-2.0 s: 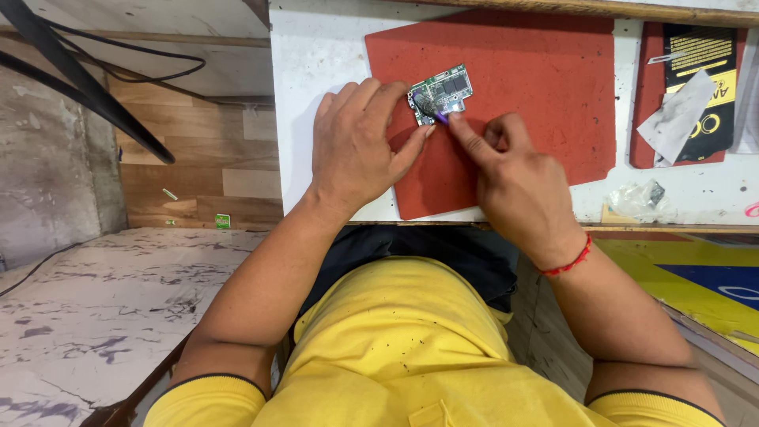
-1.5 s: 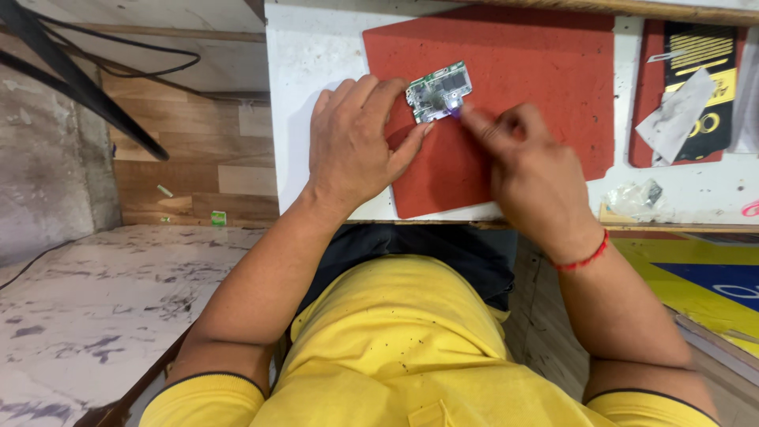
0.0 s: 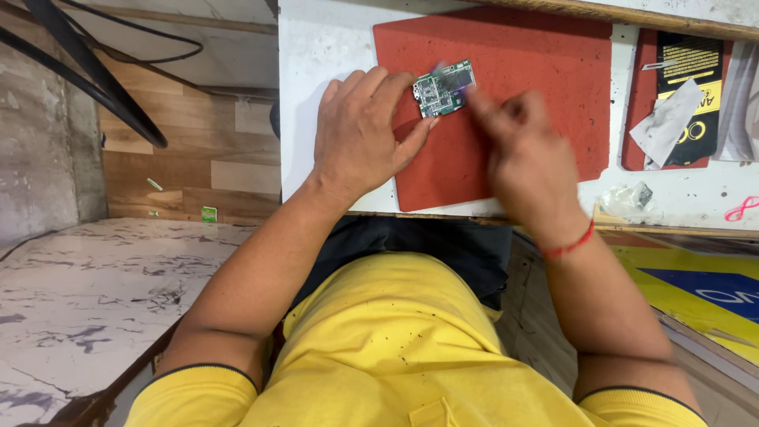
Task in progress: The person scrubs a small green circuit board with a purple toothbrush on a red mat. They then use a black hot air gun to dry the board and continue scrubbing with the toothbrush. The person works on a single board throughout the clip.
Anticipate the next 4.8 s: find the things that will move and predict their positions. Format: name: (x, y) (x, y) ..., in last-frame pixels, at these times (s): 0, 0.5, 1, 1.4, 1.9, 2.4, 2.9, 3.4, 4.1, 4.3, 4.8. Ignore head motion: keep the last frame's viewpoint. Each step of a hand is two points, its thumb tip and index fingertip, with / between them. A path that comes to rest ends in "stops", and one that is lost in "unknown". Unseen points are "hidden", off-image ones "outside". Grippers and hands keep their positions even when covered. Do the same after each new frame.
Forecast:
purple toothbrush: (460, 89) (470, 76) (458, 90) (475, 80) (455, 105) (467, 88) (459, 96) (446, 91) (440, 117) (448, 110) (439, 112)
right hand: (495, 142)/(460, 98) (498, 139)/(464, 95) (502, 131)/(472, 89) (505, 138)/(472, 94) (499, 146)/(467, 104) (507, 144)/(470, 100) (507, 143)/(477, 92) (500, 133)/(470, 86) (510, 126)/(468, 93) (514, 125)/(474, 90) (507, 127)/(462, 93)

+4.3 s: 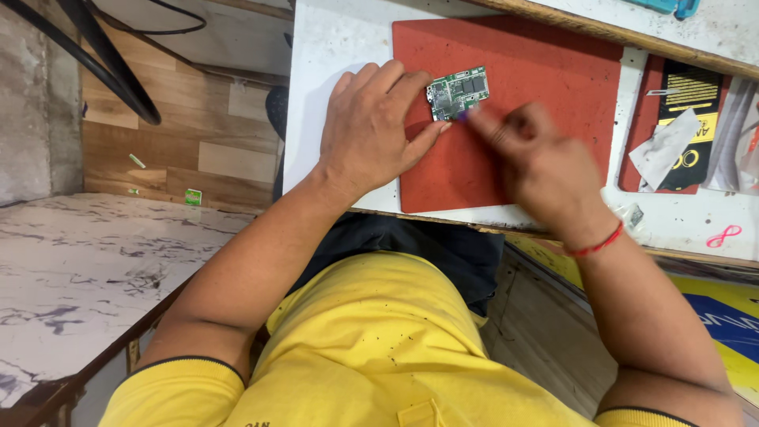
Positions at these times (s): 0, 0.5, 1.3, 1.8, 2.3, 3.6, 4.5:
purple toothbrush: (460, 115) (451, 116) (480, 88) (490, 83) (487, 90) (486, 88) (489, 84)
right hand: (524, 134)/(487, 97) (516, 136)/(476, 99) (515, 136)/(475, 103) (526, 129)/(487, 94) (524, 145)/(487, 100) (500, 131)/(497, 89) (509, 142)/(482, 96)

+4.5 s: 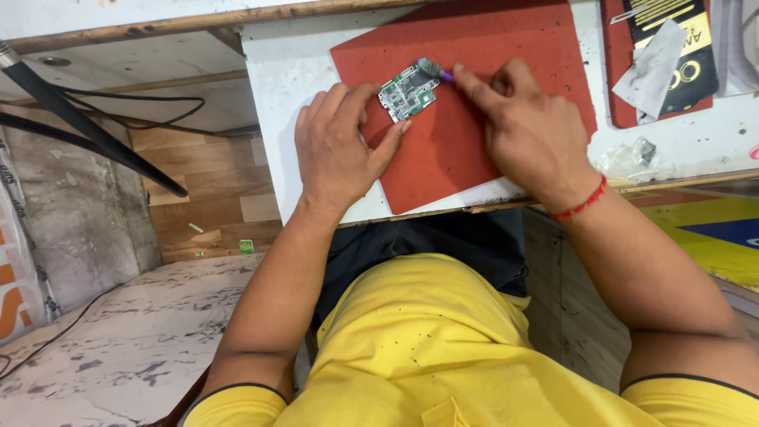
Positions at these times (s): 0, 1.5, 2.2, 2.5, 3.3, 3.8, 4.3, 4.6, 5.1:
purple toothbrush: (445, 76) (411, 116) (417, 107) (435, 70) (424, 117) (403, 119) (403, 115) (408, 115) (400, 115)
right hand: (483, 124)/(441, 89) (486, 110)/(430, 90) (483, 110)/(432, 91) (485, 110)/(433, 83) (479, 152)/(444, 97) (466, 143)/(422, 103) (465, 140)/(419, 103) (463, 152)/(417, 109) (464, 139)/(421, 104)

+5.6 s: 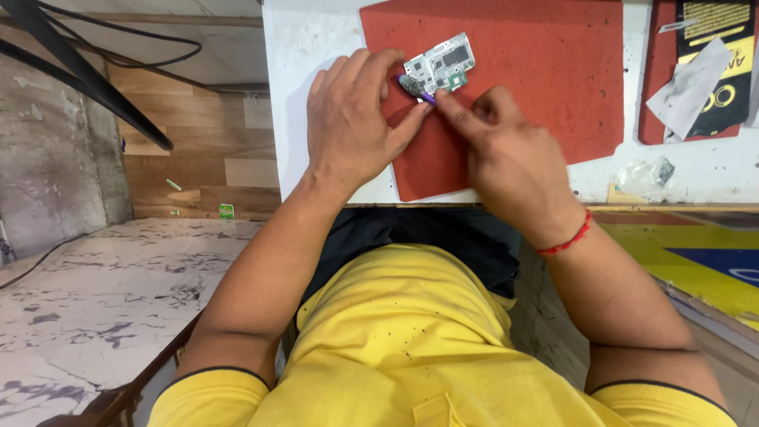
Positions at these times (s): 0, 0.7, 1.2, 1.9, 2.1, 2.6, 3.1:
purple toothbrush: (427, 97) (436, 83) (436, 96) (436, 95) (457, 78) (460, 68) (437, 96)
right hand: (491, 130)/(454, 87) (496, 117)/(463, 79) (493, 129)/(458, 88) (499, 120)/(461, 78) (497, 120)/(461, 76) (503, 119)/(465, 76) (495, 125)/(458, 80)

